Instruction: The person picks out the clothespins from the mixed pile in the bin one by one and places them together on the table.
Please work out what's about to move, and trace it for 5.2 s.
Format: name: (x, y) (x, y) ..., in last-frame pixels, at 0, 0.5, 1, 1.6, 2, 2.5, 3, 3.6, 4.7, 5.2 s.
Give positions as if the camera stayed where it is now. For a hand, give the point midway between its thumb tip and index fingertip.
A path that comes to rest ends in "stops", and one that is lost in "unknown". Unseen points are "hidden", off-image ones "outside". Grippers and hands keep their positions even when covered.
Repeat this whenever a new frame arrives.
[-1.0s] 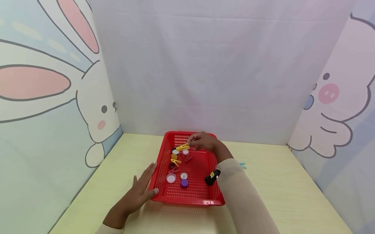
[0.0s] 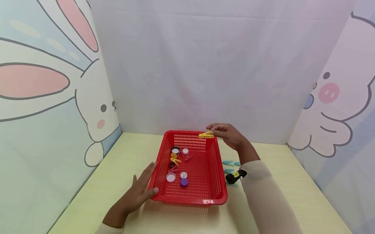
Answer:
yellow clothespin: (206, 135) (221, 143) (235, 156) (242, 166) (243, 166) (243, 167) (242, 171) stops
right hand: (211, 135) (226, 144) (242, 158) (249, 167) (250, 168) (250, 169) (249, 171) (248, 173) (247, 176) (247, 176)

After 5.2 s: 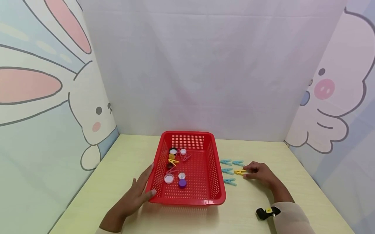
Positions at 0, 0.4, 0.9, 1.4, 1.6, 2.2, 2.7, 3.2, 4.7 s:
right hand: (245, 175) (246, 172) (243, 166) (230, 160) (223, 158) (198, 148) (184, 134) (175, 136) (175, 165)

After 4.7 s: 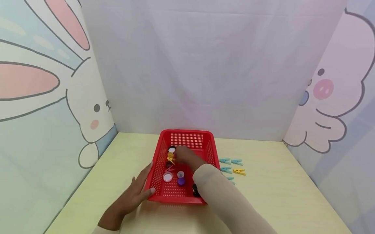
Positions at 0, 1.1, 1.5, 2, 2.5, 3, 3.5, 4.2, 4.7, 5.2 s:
yellow clothespin: (171, 160) (171, 160) (172, 160) (172, 159) (172, 155) (173, 151) (184, 144) (205, 144) (226, 156) (238, 168)
right hand: (174, 164) (174, 162) (176, 160) (178, 158) (176, 156) (176, 152) (187, 142) (210, 143) (230, 156) (244, 168)

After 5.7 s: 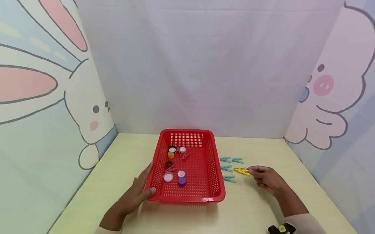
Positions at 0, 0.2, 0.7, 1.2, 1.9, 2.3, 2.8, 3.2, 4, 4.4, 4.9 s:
yellow clothespin: (244, 172) (245, 173) (243, 179) stops
right hand: (249, 173) (250, 174) (248, 178) (247, 179) (247, 179) (247, 180) (248, 177) (245, 169) (229, 141) (207, 140) (186, 147)

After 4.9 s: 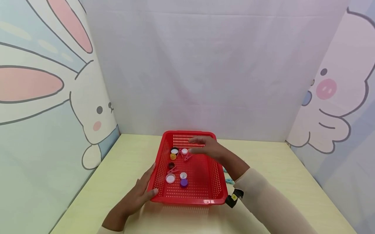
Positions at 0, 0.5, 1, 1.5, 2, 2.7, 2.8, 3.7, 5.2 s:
red clothespin: (172, 171) (172, 171) (172, 171) (172, 171) (172, 171) (172, 171) (172, 171) (174, 169) (191, 146)
right hand: (189, 148) (180, 142) (179, 140) (175, 159) (175, 167) (175, 172) (175, 172) (177, 172) (195, 147)

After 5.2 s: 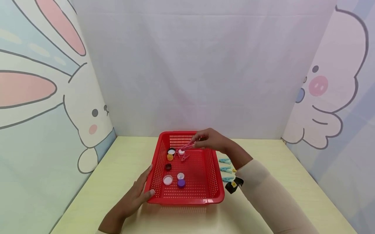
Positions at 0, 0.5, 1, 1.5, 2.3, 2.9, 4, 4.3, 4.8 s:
red clothespin: (187, 147) (212, 143) (230, 146) (242, 152) (246, 158) (249, 160) stops
right hand: (192, 147) (217, 145) (236, 148) (248, 155) (252, 161) (256, 162) stops

